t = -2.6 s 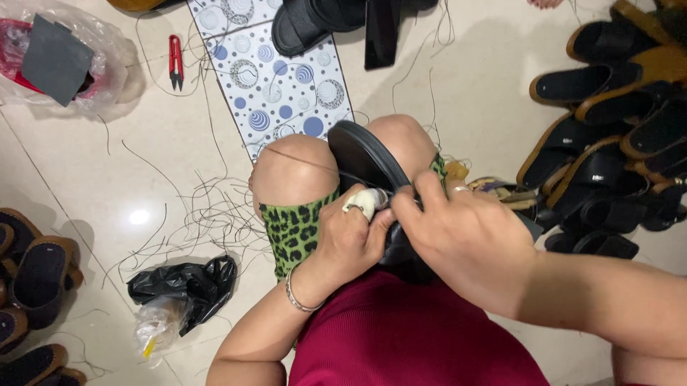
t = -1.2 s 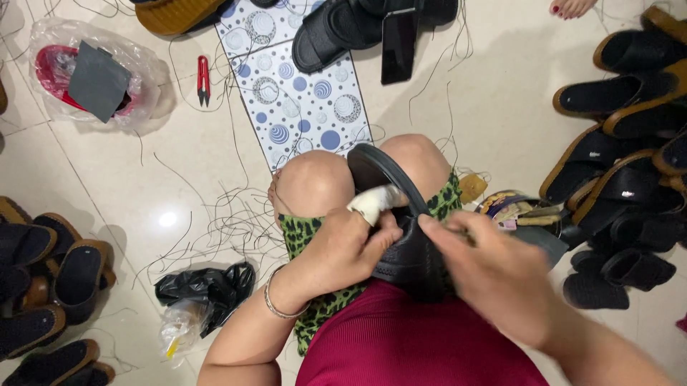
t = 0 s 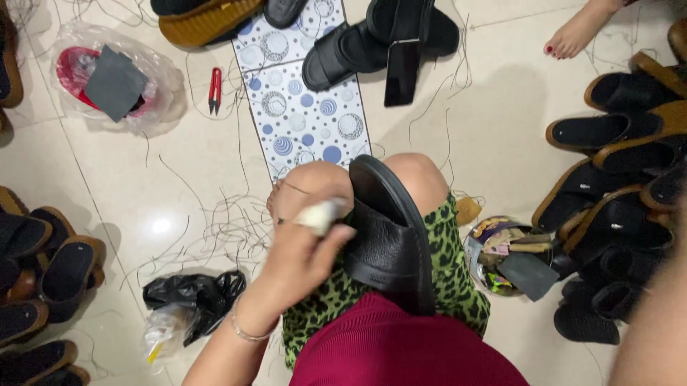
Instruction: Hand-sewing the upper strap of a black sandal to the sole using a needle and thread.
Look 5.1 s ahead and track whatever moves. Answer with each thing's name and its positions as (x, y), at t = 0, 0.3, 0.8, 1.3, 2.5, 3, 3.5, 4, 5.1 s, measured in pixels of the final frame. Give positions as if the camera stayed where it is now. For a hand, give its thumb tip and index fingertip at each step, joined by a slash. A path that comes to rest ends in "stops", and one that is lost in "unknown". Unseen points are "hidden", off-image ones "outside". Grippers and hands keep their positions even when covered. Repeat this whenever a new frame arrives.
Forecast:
black slide sandal: (391, 236) (391, 236) (391, 236) (391, 236) (391, 242) (389, 228) (390, 221) (391, 224) (387, 227)
wooden-handled stitching awl: (469, 224) (473, 222) (464, 203) hidden (451, 229) (445, 222) (434, 220) (434, 218) (468, 253)
dark sewing thread: (295, 189) (315, 195) (355, 208) (302, 212) hidden (284, 206) (372, 208) (376, 209) (374, 213)
left hand: (347, 233)/(347, 208) (380, 326)/(408, 276) (351, 200)/(317, 203) (197, 197)/(178, 190) (393, 210)/(384, 205) (358, 232)/(347, 237) (371, 213)/(365, 188) (374, 216)/(365, 197) (350, 222)/(345, 202)
right hand: (659, 144)/(658, 121) (440, 230)/(424, 192) (452, 185)/(451, 226) (507, 198)/(492, 160) (446, 240)/(426, 222) (427, 229)/(419, 200) (422, 225)/(427, 207) (424, 223)/(424, 210) (460, 242)/(440, 221)

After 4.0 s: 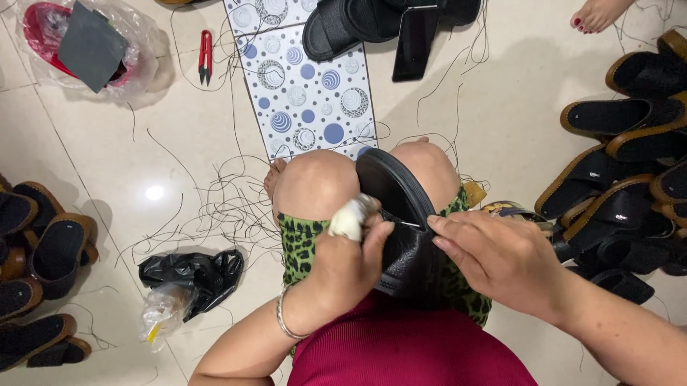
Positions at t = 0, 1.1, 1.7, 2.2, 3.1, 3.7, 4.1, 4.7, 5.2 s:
black slide sandal: (399, 227) (398, 235) (397, 239) (397, 239) (397, 239) (419, 251) (400, 240) (394, 254) (392, 241)
wooden-handled stitching awl: (451, 233) (485, 274) (481, 278) (476, 282) hidden hidden hidden hidden (477, 246)
dark sewing thread: (389, 218) (388, 226) (362, 205) (337, 185) (294, 201) hidden hidden (374, 255) hidden
left hand: (386, 225)/(377, 205) (362, 235)/(357, 213) (339, 320)/(343, 326) (196, 74)/(229, 70) (147, 221)/(158, 232) (384, 271)/(353, 241) (341, 270)/(315, 280) (323, 241)/(312, 217) (405, 233)/(420, 202)
right hand: (440, 236)/(441, 223) (477, 261)/(458, 237) (606, 137)/(605, 130) (463, 288)/(452, 284) (478, 192)/(464, 173) (427, 200)/(417, 169) (406, 195)/(407, 160) (494, 271)/(473, 234) (476, 259)/(438, 239)

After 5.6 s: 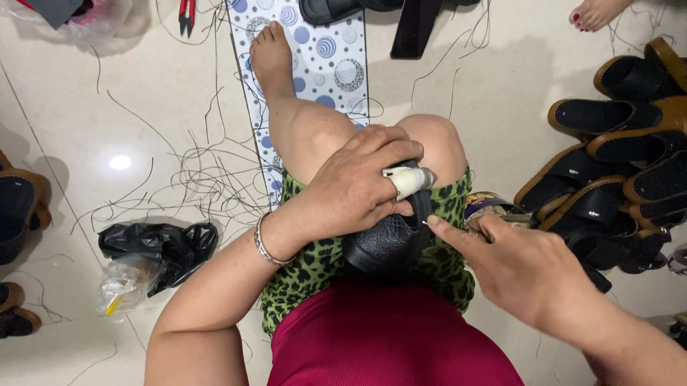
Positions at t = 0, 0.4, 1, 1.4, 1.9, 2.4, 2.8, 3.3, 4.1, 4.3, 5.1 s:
black slide sandal: (393, 220) (392, 220) (401, 222) (397, 212) (408, 207) (403, 209) (398, 215) (384, 215) (384, 215) (384, 215) (385, 230)
wooden-handled stitching awl: (472, 231) (475, 232) (448, 233) (448, 229) (453, 233) (573, 265) (476, 250) (479, 234) (486, 205) (513, 258) (473, 233)
dark sewing thread: hidden hidden hidden hidden hidden (466, 237) (418, 235) (429, 213) (324, 175) (329, 179) (385, 231)
left hand: (410, 212)/(425, 180) (408, 216)/(420, 181) (417, 213)/(419, 164) (395, 241)/(383, 246) (402, 244)/(407, 237) (388, 209)/(370, 201) (387, 204)/(374, 219) (346, 238)/(344, 232) (214, 104)/(253, 105) (442, 267)/(434, 226) (385, 203)/(393, 177)
right hand: (475, 252)/(438, 221) (477, 248)/(439, 221) (432, 231)/(444, 233) (436, 230)/(448, 230) (438, 236)/(441, 217) (553, 265)/(527, 229) (472, 253)/(475, 270) (617, 146)/(606, 149) (475, 191)/(469, 223) (480, 248)/(478, 258) (472, 253)/(430, 228)

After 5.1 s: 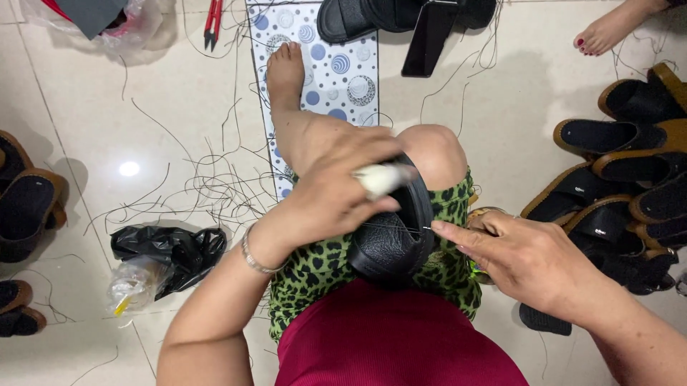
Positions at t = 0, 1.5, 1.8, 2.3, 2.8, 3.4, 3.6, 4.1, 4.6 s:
black slide sandal: (393, 223) (430, 202) (423, 173) (422, 221) (411, 231) (393, 207) (394, 198) (403, 195) (411, 190)
wooden-handled stitching awl: (478, 234) (471, 239) (471, 239) (471, 239) (471, 239) (450, 211) (449, 215) (451, 219) (513, 212)
dark sewing thread: (392, 226) hidden hidden hidden hidden hidden (391, 202) (399, 205) (455, 213)
black smartphone: (428, 39) (425, 36) (418, 62) (449, 117) (445, 102) stops
left hand: (393, 199)/(401, 175) (444, 200)/(430, 166) (437, 181)/(425, 148) (437, 210)/(427, 169) (415, 249)/(385, 260) (390, 233)/(389, 232) (391, 206)/(371, 223) (390, 218)/(395, 194) (415, 228)/(394, 201)
right hand: (477, 253)/(436, 226) (436, 32)/(442, 4) (431, 52)/(438, 29) (466, 139)/(466, 136) (550, 138)/(552, 110) (435, 217)/(434, 195) (434, 219)/(435, 195) (436, 214)/(438, 195) (506, 221)/(489, 208)

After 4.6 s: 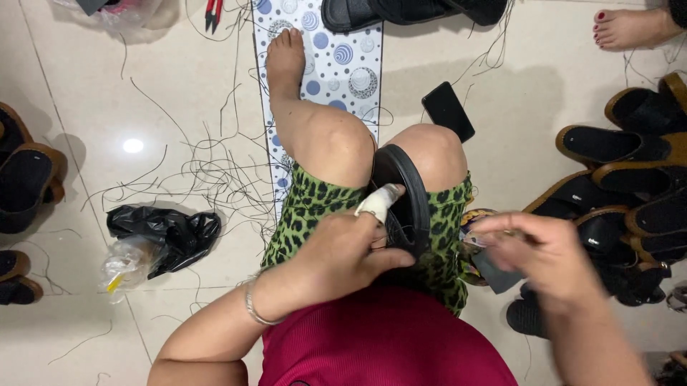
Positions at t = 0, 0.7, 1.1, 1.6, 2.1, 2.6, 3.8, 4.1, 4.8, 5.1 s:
black slide sandal: (401, 214) (383, 221) (383, 221) (383, 221) (383, 221) (384, 236) (404, 257) (410, 266) (401, 255) (392, 249)
wooden-handled stitching awl: (507, 238) (498, 238) hidden hidden hidden (482, 233) (443, 227) (443, 239) (489, 236) (477, 239)
dark sewing thread: (445, 238) hidden hidden (329, 168) (284, 189) (395, 240) hidden hidden (442, 228) (423, 229)
left hand: (403, 253)/(384, 225) (367, 256)/(374, 228) (319, 235)/(346, 207) (226, 75)/(260, 78) (103, 161)/(121, 170) (401, 215)/(416, 181) (409, 292)/(424, 277) (399, 256)/(415, 230) (405, 227)/(406, 204) (392, 227)/(385, 188)
right hand: (497, 249)/(481, 234) (481, 209)/(475, 214) (583, 176)/(592, 163) (476, 192)/(473, 222) (506, 238)/(486, 195) (487, 254)/(442, 223) (437, 233)/(440, 220) (442, 247)/(436, 229) (476, 222)/(461, 233) (443, 239)/(440, 241)

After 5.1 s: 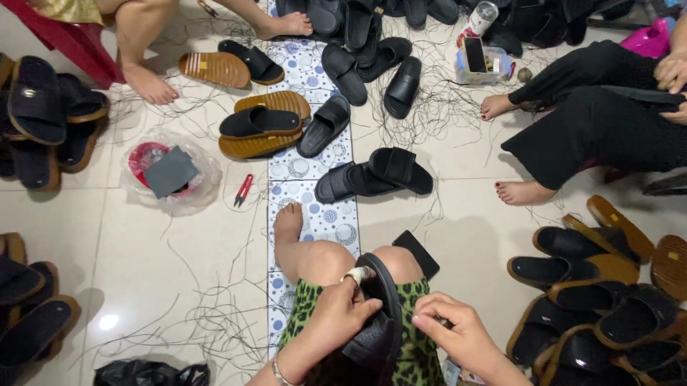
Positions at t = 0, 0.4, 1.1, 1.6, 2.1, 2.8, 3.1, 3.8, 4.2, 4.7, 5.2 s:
black slide sandal: (376, 320) (383, 319) (386, 315) (376, 300) (371, 300) (371, 300) (371, 300) (368, 303) (369, 306) (379, 291) (373, 273)
wooden-handled stitching awl: (445, 323) (458, 318) (457, 306) (423, 316) (434, 300) (450, 276) (454, 267) (438, 298) (417, 298) (415, 293) (421, 298)
dark sewing thread: (399, 310) (410, 311) (412, 302) hidden hidden (368, 288) (330, 251) (379, 305) hidden hidden hidden
left hand: (374, 304)/(367, 279) (378, 304)/(379, 290) (385, 300)/(387, 288) (381, 295)/(388, 283) (337, 325)/(351, 308) (315, 232)/(317, 209) (273, 281)/(282, 264) (384, 295)/(389, 275) (384, 291)/(377, 284) (377, 322)/(376, 321) (371, 319)/(385, 294)
right hand: (417, 322)/(417, 327) (437, 317)/(435, 323) (447, 304)/(437, 309) (404, 312)/(402, 300) (574, 251)/(571, 246) (434, 271)/(431, 293) (449, 280)/(433, 245) (446, 317)/(412, 296) (420, 303)/(408, 294) (415, 297)/(406, 284) (419, 303)/(411, 290)

